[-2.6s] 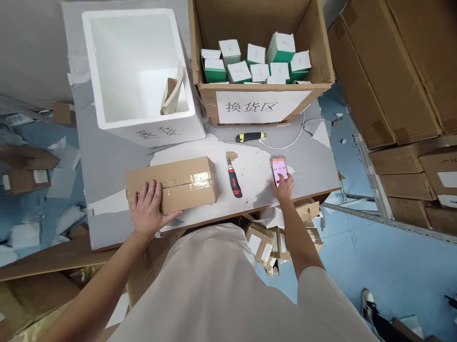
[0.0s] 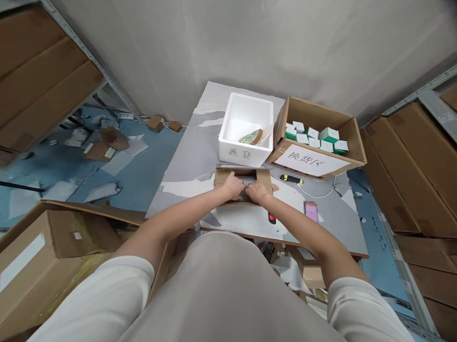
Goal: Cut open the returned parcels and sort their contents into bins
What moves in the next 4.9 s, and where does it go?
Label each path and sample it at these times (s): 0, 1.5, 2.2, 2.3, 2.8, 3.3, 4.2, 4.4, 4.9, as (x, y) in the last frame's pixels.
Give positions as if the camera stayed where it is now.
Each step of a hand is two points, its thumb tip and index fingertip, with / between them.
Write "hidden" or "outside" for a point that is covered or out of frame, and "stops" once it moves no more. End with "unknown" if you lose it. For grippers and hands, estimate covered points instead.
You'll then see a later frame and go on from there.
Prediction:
brown cardboard parcel: (243, 187) (242, 184) (241, 190) (230, 182) stops
white foam wrapping sheet: (245, 185) (227, 186) (264, 137) (244, 148) (255, 144) (223, 165) (174, 198) stops
peach book with colorful cover: hidden hidden hidden hidden (240, 187) (266, 184) (261, 204) (249, 197) (255, 197)
left hand: (241, 199)/(239, 188) (218, 204)/(221, 167) (237, 181)/(231, 159) (232, 170)/(233, 161) (215, 169)/(219, 166) unknown

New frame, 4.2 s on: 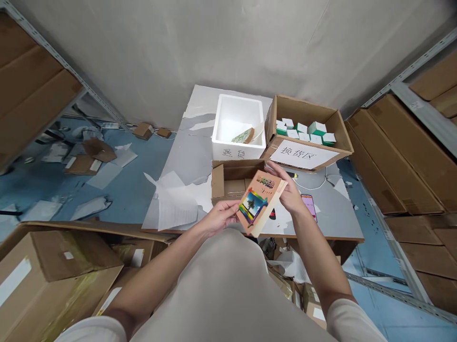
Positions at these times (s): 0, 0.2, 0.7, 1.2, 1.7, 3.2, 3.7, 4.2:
brown cardboard parcel: (232, 182) (232, 182) (232, 182) (232, 182) (232, 182) (232, 182) (328, 198) outside
white foam wrapping sheet: (176, 200) (176, 200) (176, 200) (176, 200) (176, 200) (182, 199) (246, 237) (333, 290)
peach book with colorful cover: (260, 201) (248, 196) (254, 195) (251, 191) (252, 187) (247, 137) stops
left hand: (242, 207)/(249, 205) (240, 206)/(250, 204) (238, 208)/(240, 202) (244, 206)/(250, 204) (233, 201)/(234, 196) (182, 199)/(183, 199) unknown
right hand: (270, 183)/(269, 170) (267, 179)/(265, 182) (277, 171)/(270, 173) (268, 178)/(264, 177) (272, 168)/(266, 168) (281, 199)/(282, 194) (298, 244)/(308, 238) outside

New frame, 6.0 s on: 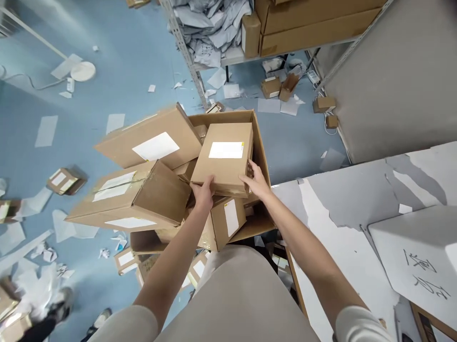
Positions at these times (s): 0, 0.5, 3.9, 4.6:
large gold-taped parcel: (225, 158) (225, 159) (337, 211) (337, 211)
narrow gold-taped parcel: hidden hidden (247, 272) (358, 268)
left hand: (213, 175)/(201, 176) (209, 184)/(202, 180) (214, 285)/(212, 249) (341, 302)/(333, 267)

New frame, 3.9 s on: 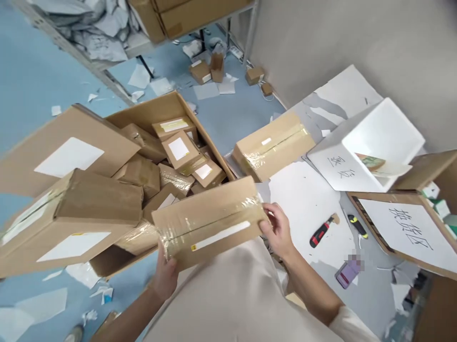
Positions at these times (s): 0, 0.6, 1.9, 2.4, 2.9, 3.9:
narrow gold-taped parcel: (211, 223) (301, 183) (300, 179) stops
taped parcel with white labels: (68, 219) (68, 219) (68, 219) (65, 226) (144, 186) (286, 169)
left hand: (184, 248)/(178, 225) (293, 210)/(284, 192) (124, 223)/(70, 235) outside (80, 225)/(61, 213) (211, 224)/(201, 167)
right hand: (261, 220)/(259, 207) (335, 173)/(323, 171) (209, 168)/(201, 156) (112, 190)/(118, 174) (172, 178)/(178, 162) (416, 254)/(392, 218)

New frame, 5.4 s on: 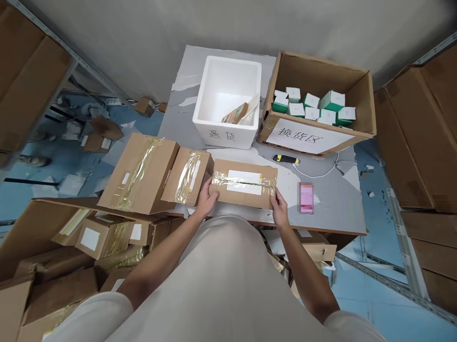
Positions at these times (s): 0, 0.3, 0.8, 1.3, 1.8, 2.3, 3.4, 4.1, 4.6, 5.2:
left hand: (217, 190)/(213, 177) (217, 191)/(212, 177) (224, 198)/(219, 181) (216, 188)/(216, 182) (215, 180)/(218, 181) (220, 196)/(216, 186) (220, 184)/(218, 188) (220, 203)/(220, 193) (219, 182)/(219, 182) (213, 205)/(214, 194)
right hand: (272, 196)/(274, 184) (270, 196)/(272, 187) (271, 201)/(272, 190) (269, 195)/(268, 191) (269, 186)/(269, 196) (277, 195)/(271, 192) (272, 184)/(267, 189) unknown

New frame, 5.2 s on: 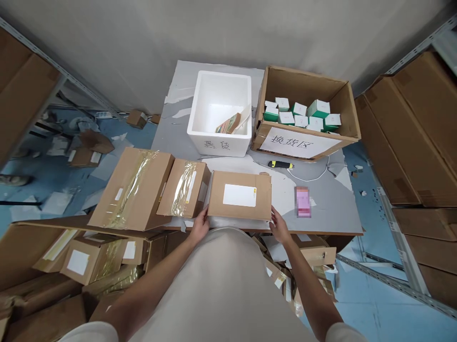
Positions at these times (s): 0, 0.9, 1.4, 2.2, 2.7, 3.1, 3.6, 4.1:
red and black utility knife: hidden hidden hidden (227, 187) (226, 187) (234, 189) (282, 195) (285, 199)
left hand: (211, 216)/(212, 204) (217, 188)/(214, 188) (219, 191)/(210, 183) (232, 210)/(233, 197) (231, 210)/(233, 197) (231, 211)/(233, 198) (231, 210)/(233, 197) (236, 215)/(233, 182)
right hand: (268, 221)/(269, 206) (265, 188)/(264, 196) unknown

